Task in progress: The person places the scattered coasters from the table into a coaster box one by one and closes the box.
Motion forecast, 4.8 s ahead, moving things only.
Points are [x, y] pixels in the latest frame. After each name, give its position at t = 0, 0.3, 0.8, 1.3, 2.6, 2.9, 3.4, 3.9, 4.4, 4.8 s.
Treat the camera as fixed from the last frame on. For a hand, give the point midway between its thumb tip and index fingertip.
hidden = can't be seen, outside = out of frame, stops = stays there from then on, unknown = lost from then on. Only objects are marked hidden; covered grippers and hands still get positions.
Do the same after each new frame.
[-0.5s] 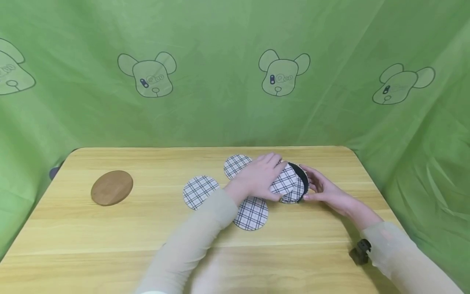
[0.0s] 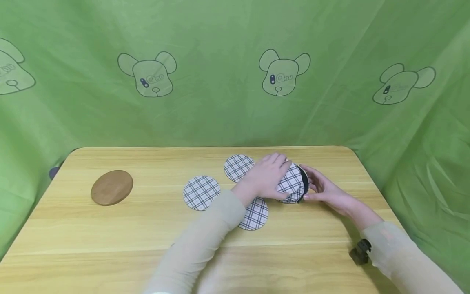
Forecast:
left hand: [301, 177] [302, 178] [303, 182] [306, 184] [306, 183] [306, 183] [305, 183] [301, 185] [292, 186] [286, 186]

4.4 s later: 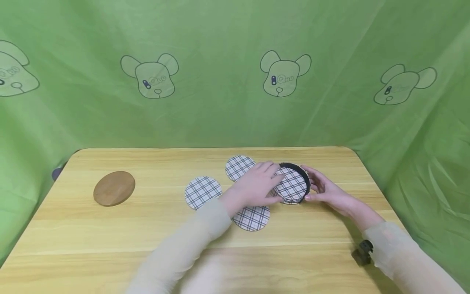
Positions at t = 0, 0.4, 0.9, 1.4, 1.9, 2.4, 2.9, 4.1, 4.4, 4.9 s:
left hand: [294, 186] [287, 187] [275, 187] [261, 190] [249, 191] [240, 192] [232, 193] stops

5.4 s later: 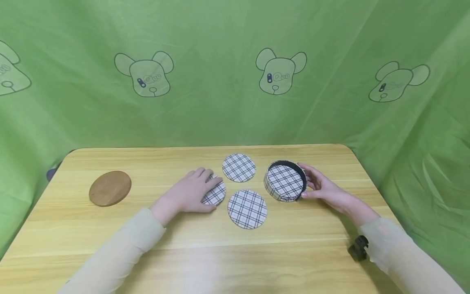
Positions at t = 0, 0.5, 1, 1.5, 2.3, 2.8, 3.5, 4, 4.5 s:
plaid round coaster: [210, 190] [217, 188] [229, 185] [239, 183] [253, 181] [268, 179] [283, 179] [288, 178] [289, 178]
left hand: [231, 191] [237, 189] [249, 186] [259, 182] [273, 181] [285, 180] [300, 183] [305, 180] [307, 180]

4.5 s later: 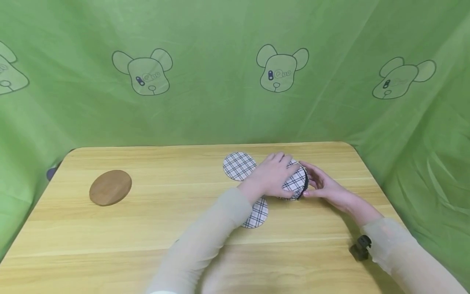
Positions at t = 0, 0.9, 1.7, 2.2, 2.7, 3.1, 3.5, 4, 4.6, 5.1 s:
left hand: [308, 179] [308, 181] [308, 182] [307, 182] [305, 179] [299, 176] [293, 173] [283, 169] [272, 168] [264, 167]

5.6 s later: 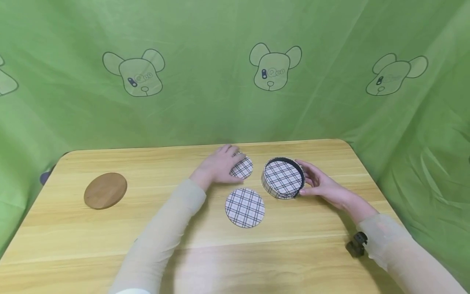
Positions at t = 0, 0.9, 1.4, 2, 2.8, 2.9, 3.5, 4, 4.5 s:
plaid round coaster: [239, 167] [240, 167] [240, 167] [238, 166] [242, 165] [243, 165] [255, 168] [266, 171] [277, 172]
left hand: [256, 167] [255, 166] [254, 167] [252, 166] [257, 164] [258, 164] [268, 165] [277, 167] [288, 170]

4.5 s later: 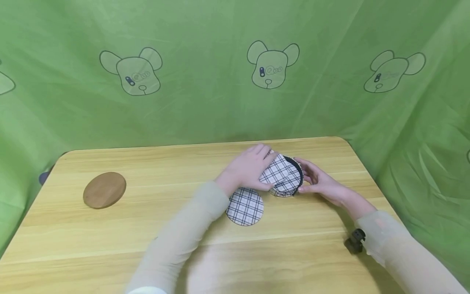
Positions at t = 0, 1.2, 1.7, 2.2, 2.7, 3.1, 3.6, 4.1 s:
plaid round coaster: [272, 169] [286, 174] [287, 174] [286, 175] [286, 176] stops
left hand: [287, 168] [299, 174] stops

